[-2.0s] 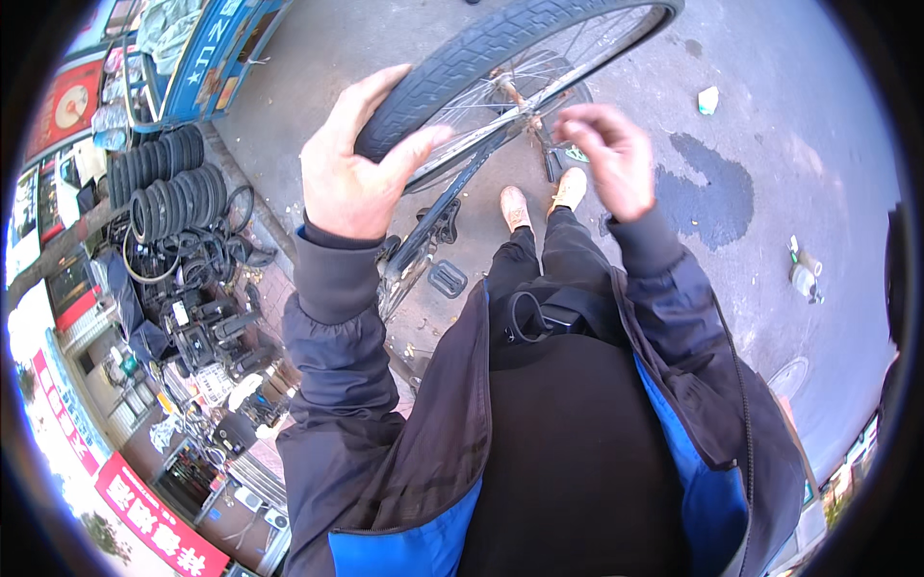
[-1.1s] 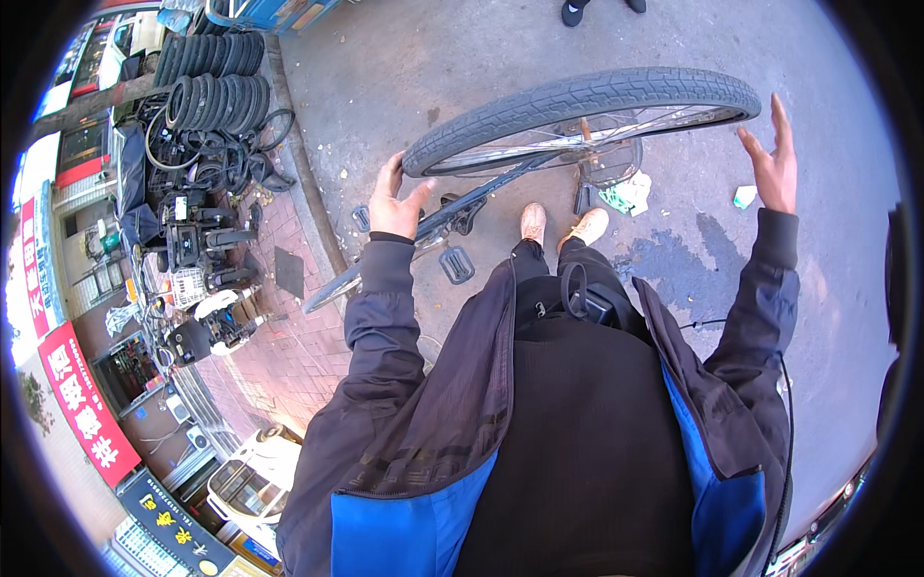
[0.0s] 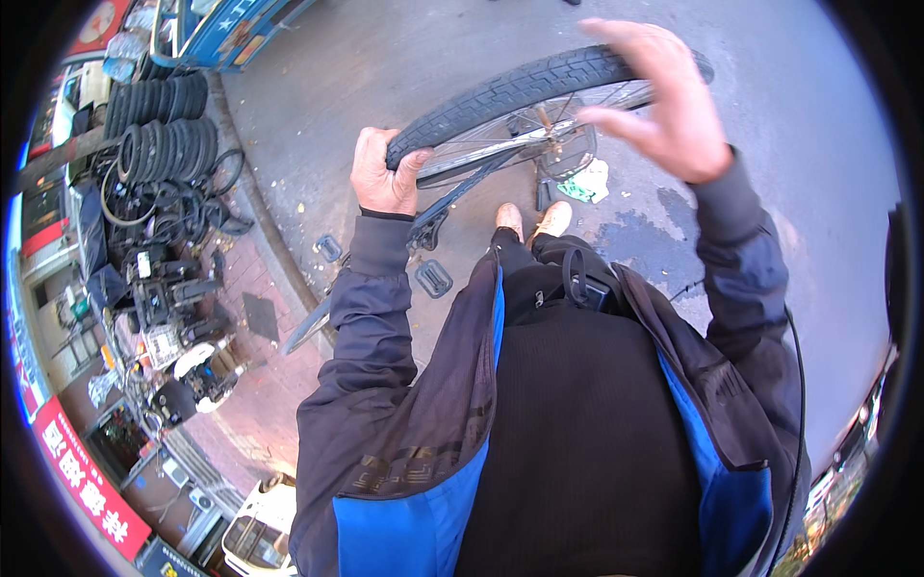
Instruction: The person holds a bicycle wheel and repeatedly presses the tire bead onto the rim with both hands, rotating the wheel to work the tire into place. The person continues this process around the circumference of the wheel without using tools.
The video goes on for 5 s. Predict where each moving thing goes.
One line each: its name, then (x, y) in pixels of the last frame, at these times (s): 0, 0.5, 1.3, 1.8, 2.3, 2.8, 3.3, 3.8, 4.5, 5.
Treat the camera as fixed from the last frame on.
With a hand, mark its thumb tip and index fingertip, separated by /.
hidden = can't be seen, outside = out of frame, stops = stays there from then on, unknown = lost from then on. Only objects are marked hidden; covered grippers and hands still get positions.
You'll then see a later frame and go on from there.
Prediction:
bicycle front wheel with black tire: (543, 115) (525, 120) (536, 117) (540, 109) (560, 102) (547, 113) (540, 112) (543, 106) (557, 107) (550, 112)
left hand: (437, 152)/(407, 141) (459, 151)/(430, 130) (475, 134)/(439, 115) (474, 131)/(434, 115) (512, 117)/(491, 80) (443, 147)/(413, 130) (455, 126)/(422, 122) (456, 127)/(425, 119) (518, 96)/(475, 77) (516, 88)/(479, 77)
right hand: (592, 116)/(600, 32) (573, 89)/(608, 41) (640, 93)/(656, 33) (616, 78)/(648, 51) (692, 70)/(689, 57) (659, 94)/(665, 42) (616, 76)/(639, 38) (616, 74)/(641, 45) (582, 88)/(605, 34) (579, 87)/(602, 38)

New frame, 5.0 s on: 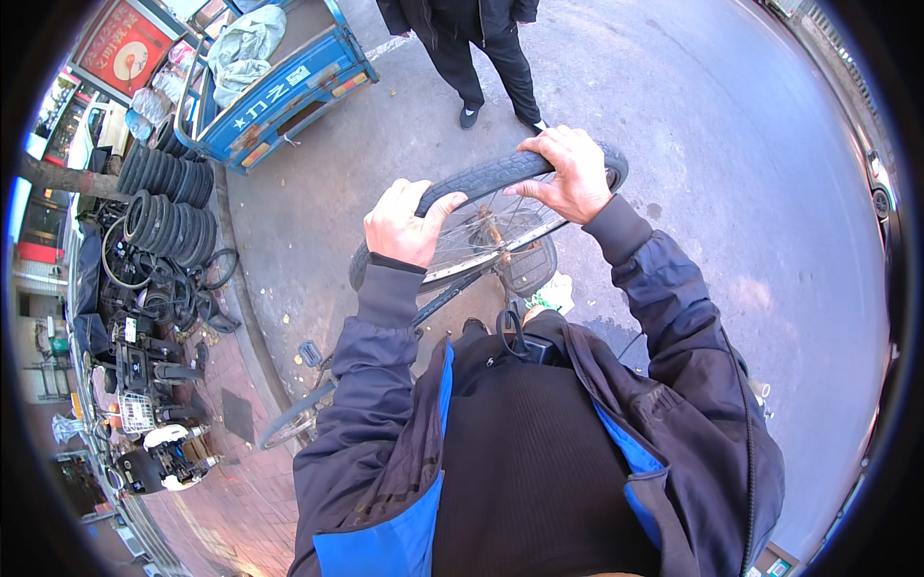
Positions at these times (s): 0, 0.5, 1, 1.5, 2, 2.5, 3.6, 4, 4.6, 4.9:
bicycle front wheel with black tire: (488, 216) (493, 216) (494, 208) (493, 210) (485, 218) (478, 221) (458, 227) (456, 228) (448, 234) (456, 231)
left hand: (460, 199)/(434, 192) (455, 196)/(432, 193) (481, 197)/(445, 186) (480, 188)/(452, 190) (484, 181)/(454, 185) (449, 207)/(422, 195) (436, 202)/(418, 206) (423, 226)/(402, 218) (413, 231)/(391, 223) (413, 226)/(394, 221)
right hand: (510, 194)/(526, 151) (514, 194)/(525, 156) (524, 194)/(531, 161) (517, 177)/(532, 159) (512, 184)/(540, 153) (518, 173)/(548, 152) (451, 201)/(484, 165) (457, 200)/(494, 167) (437, 221)/(468, 176) (428, 212)/(466, 175)

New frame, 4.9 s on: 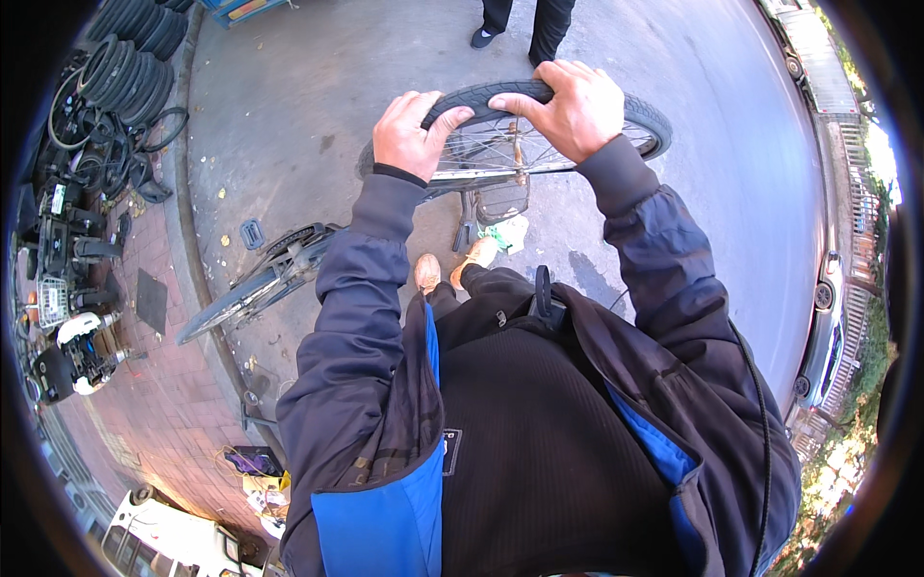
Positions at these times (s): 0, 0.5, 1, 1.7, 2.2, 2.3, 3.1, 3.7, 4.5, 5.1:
bicycle front wheel with black tire: (514, 138) (512, 143) (508, 140) (504, 144) (512, 139) (518, 138) (550, 140) (555, 145) (568, 138) (570, 141)
left hand: (469, 116)/(443, 103) (474, 105)/(456, 99) (468, 119)/(449, 103) (444, 120)/(421, 115) (390, 151)/(379, 136) (378, 156)/(369, 141) (498, 112)/(472, 92) (489, 113)/(459, 107) (528, 133)/(511, 87) (548, 108)/(530, 80)
right hand: (497, 108)/(547, 90) (484, 117)/(524, 88) (488, 118)/(535, 93) (485, 123)/(528, 93) (583, 128)/(611, 81) (618, 128)/(650, 92) (572, 123)/(612, 89) (582, 112)/(600, 92) (599, 140)/(638, 104) (596, 129)/(630, 101)

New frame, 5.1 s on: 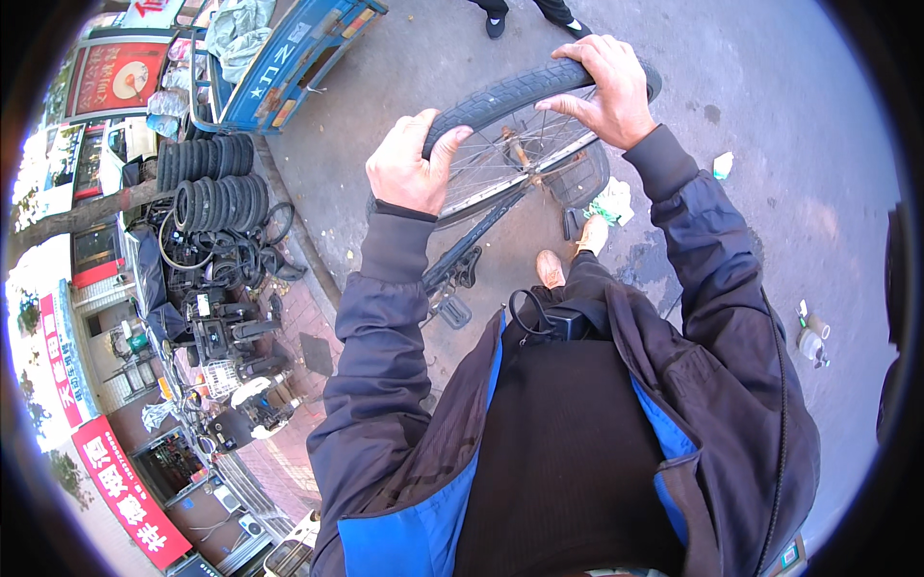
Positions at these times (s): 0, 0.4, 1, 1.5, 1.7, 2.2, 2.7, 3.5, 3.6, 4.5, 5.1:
bicycle front wheel with black tire: (513, 144) (512, 141) (518, 146) (506, 149) (502, 145) (494, 138) (509, 153) (515, 144) (515, 144) (495, 150) (492, 151)
left hand: (464, 132)/(436, 117) (463, 127)/(435, 118) (407, 184)/(381, 163) (478, 133)/(443, 110) (468, 123)/(439, 110) (461, 131)/(437, 112) (445, 143)/(419, 131) (475, 129)/(447, 124) (481, 124)/(452, 117) (429, 163)/(405, 161) (442, 153)/(417, 154)
right hand: (544, 108)/(556, 53) (535, 99)/(551, 52) (550, 101)/(570, 59) (525, 108)/(553, 57) (519, 103)/(546, 54) (514, 108)/(530, 47) (519, 109)/(541, 52) (517, 88)/(541, 57) (520, 89)/(541, 57) (512, 132)/(513, 63) (508, 54)/(530, 58)

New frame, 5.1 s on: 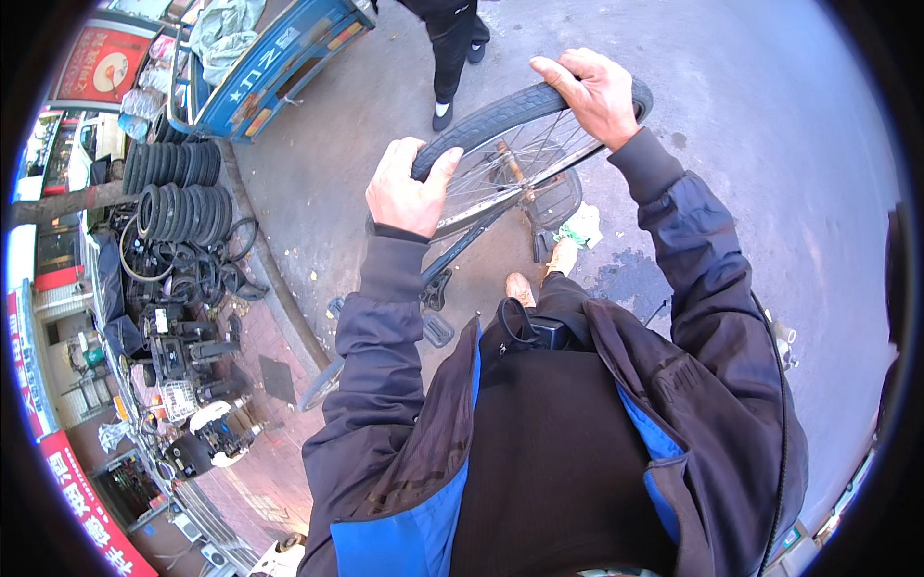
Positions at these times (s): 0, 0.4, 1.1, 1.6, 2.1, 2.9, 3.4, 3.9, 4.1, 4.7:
left hand: (456, 157)/(427, 158) (506, 128)/(483, 109) (450, 166)/(421, 156) (447, 149)/(424, 156) (452, 163)/(423, 155) (447, 165)/(419, 145) (444, 148)/(419, 141) (393, 211)/(360, 177) (382, 219)/(362, 202) (364, 231)/(327, 203)
right hand: (534, 68)/(548, 75) (503, 64)/(534, 81) (521, 136)/(533, 78) (525, 131)/(538, 80) (526, 124)/(541, 89) (523, 132)/(536, 71) (521, 126)/(542, 76) (626, 114)/(652, 57) (656, 109)/(692, 71) (593, 103)/(615, 30)

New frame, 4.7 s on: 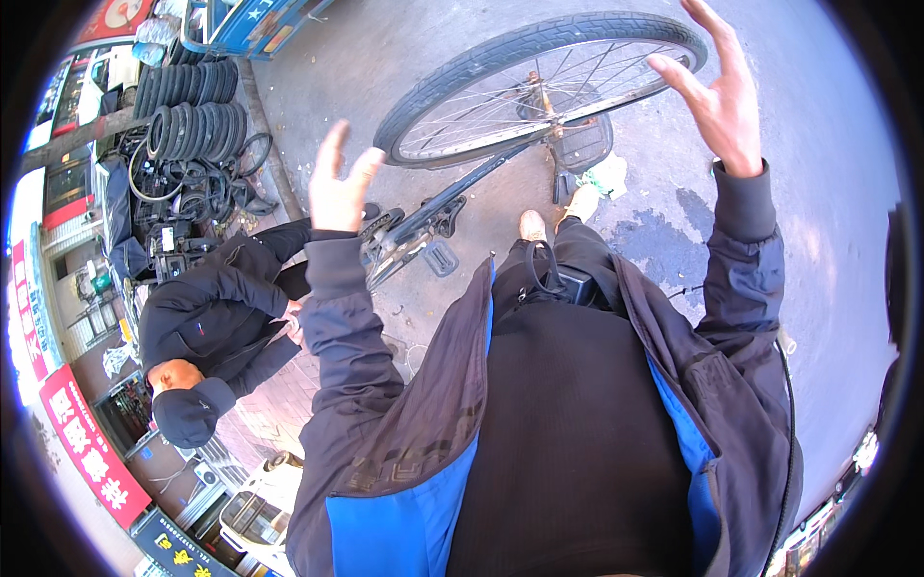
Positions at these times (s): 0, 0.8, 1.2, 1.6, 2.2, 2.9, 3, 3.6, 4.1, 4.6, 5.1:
bicycle front wheel with black tire: (539, 92) (537, 92) (543, 101) (552, 119) (549, 116) (547, 106) (547, 103) (548, 102) (557, 96) stops
left hand: (378, 155)/(342, 124) (396, 146)/(373, 125) (496, 94)/(470, 72) (515, 127)/(475, 82) (483, 115)/(469, 89) (476, 112)/(459, 89) (487, 110)/(464, 81) (519, 91)/(486, 72) (507, 96)/(480, 73) (519, 88)/(485, 72) (485, 63)/(474, 73)
right hand: (647, 62)/outside (712, 89)/(735, 76) (658, 53)/(671, 10) (621, 77)/(638, 37) (588, 91)/(600, 30) (577, 80)/(593, 27) (577, 79)/(592, 27) (588, 74)/(608, 22) (579, 77)/(597, 27) (590, 78)/(608, 22) (589, 24)/(611, 30)

